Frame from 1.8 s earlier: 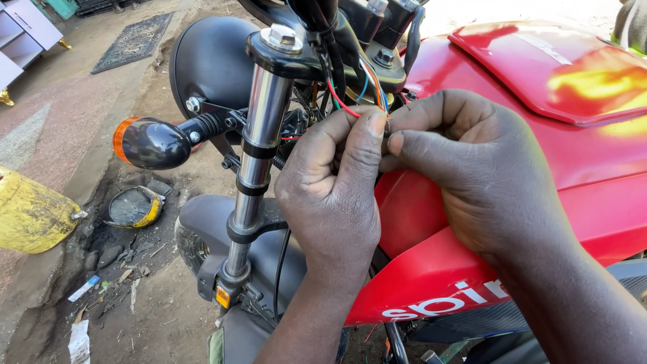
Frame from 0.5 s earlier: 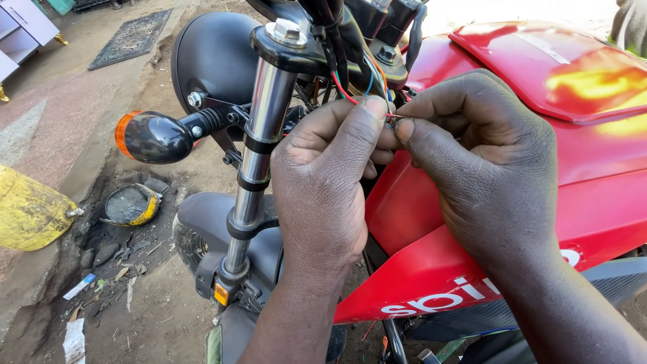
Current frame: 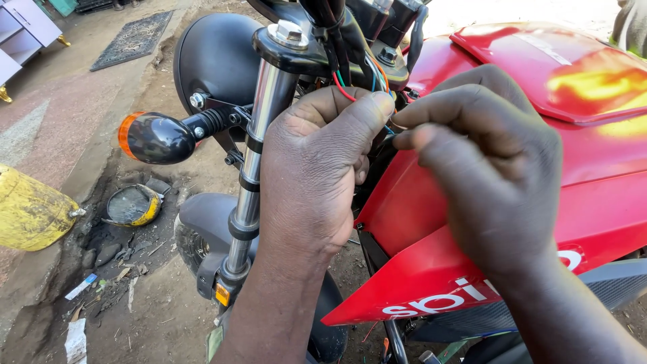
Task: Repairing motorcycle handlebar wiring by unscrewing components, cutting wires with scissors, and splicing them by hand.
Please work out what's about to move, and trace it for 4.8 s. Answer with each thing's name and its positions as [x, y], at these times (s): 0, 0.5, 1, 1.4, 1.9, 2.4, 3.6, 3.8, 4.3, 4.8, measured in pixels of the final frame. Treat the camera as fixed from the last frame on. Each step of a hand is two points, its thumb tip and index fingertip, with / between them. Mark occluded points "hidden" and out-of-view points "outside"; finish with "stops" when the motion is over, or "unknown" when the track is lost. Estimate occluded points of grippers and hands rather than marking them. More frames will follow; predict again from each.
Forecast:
bundle of colored wires: [370, 84] [371, 83] [374, 77] [380, 92] [374, 88] [375, 90] [370, 96] [373, 97] [365, 94] [368, 88]
left hand: [383, 101]/[384, 114] [381, 100]/[379, 122] [382, 86]/[383, 129] [377, 117]/[398, 120] [390, 110]/[394, 124] [385, 112]/[394, 121] [379, 139]/[383, 122] [386, 132]/[382, 122] [365, 126]/[381, 116] [378, 122]/[386, 110]
right hand: [420, 128]/[405, 121] [401, 123]/[397, 119] [403, 114]/[412, 127] [407, 114]/[419, 128] [421, 147]/[396, 120] [401, 125]/[412, 123] [434, 175]/[385, 141] [439, 179]/[392, 140] [380, 131]/[398, 114] [394, 133]/[392, 90]

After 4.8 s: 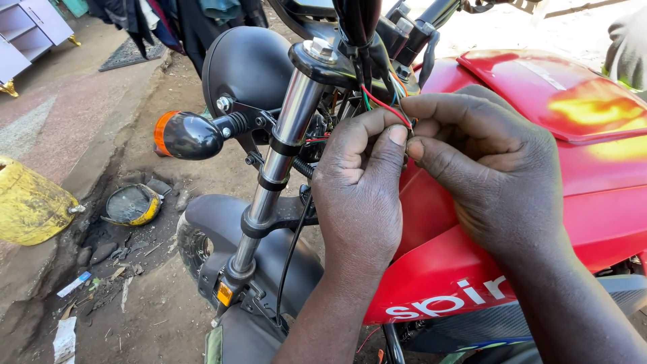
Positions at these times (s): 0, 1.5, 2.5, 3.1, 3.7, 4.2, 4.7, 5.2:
left hand: [396, 129]/[403, 119] [396, 128]/[409, 140] [413, 148]/[415, 131] [397, 136]/[411, 132] [400, 136]/[399, 132] [395, 132]/[396, 131] [397, 148]/[413, 129] [399, 156]/[418, 128]
right hand: [409, 140]/[409, 101] [410, 121]/[420, 126] [433, 157]/[408, 139] [423, 144]/[426, 114] [410, 140]/[410, 110] [410, 149]/[402, 114] [416, 145]/[418, 112] [440, 135]/[440, 138]

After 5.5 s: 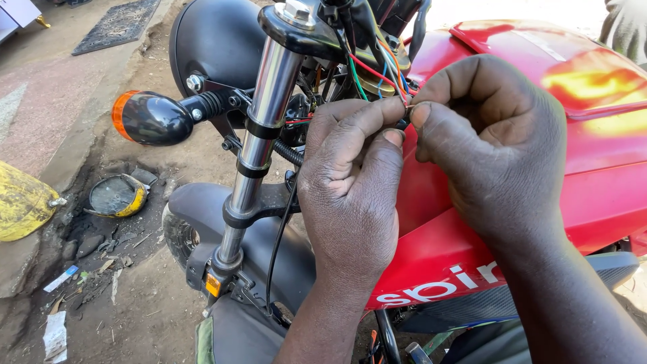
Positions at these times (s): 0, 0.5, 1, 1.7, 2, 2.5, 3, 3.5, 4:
left hand: [389, 134]/[401, 105] [396, 122]/[394, 106] [382, 116]/[398, 108] [381, 111]/[397, 108] [380, 111]/[367, 118] [394, 126]/[385, 102] [427, 114]/[395, 127] [397, 110]/[403, 115] [376, 116]/[401, 115]
right hand: [422, 110]/[424, 111] [428, 130]/[389, 122] [397, 118]/[405, 86] [393, 129]/[387, 85] [399, 144]/[395, 87] [403, 144]/[389, 83] [414, 136]/[411, 82] [414, 143]/[412, 87] [412, 146]/[411, 89]

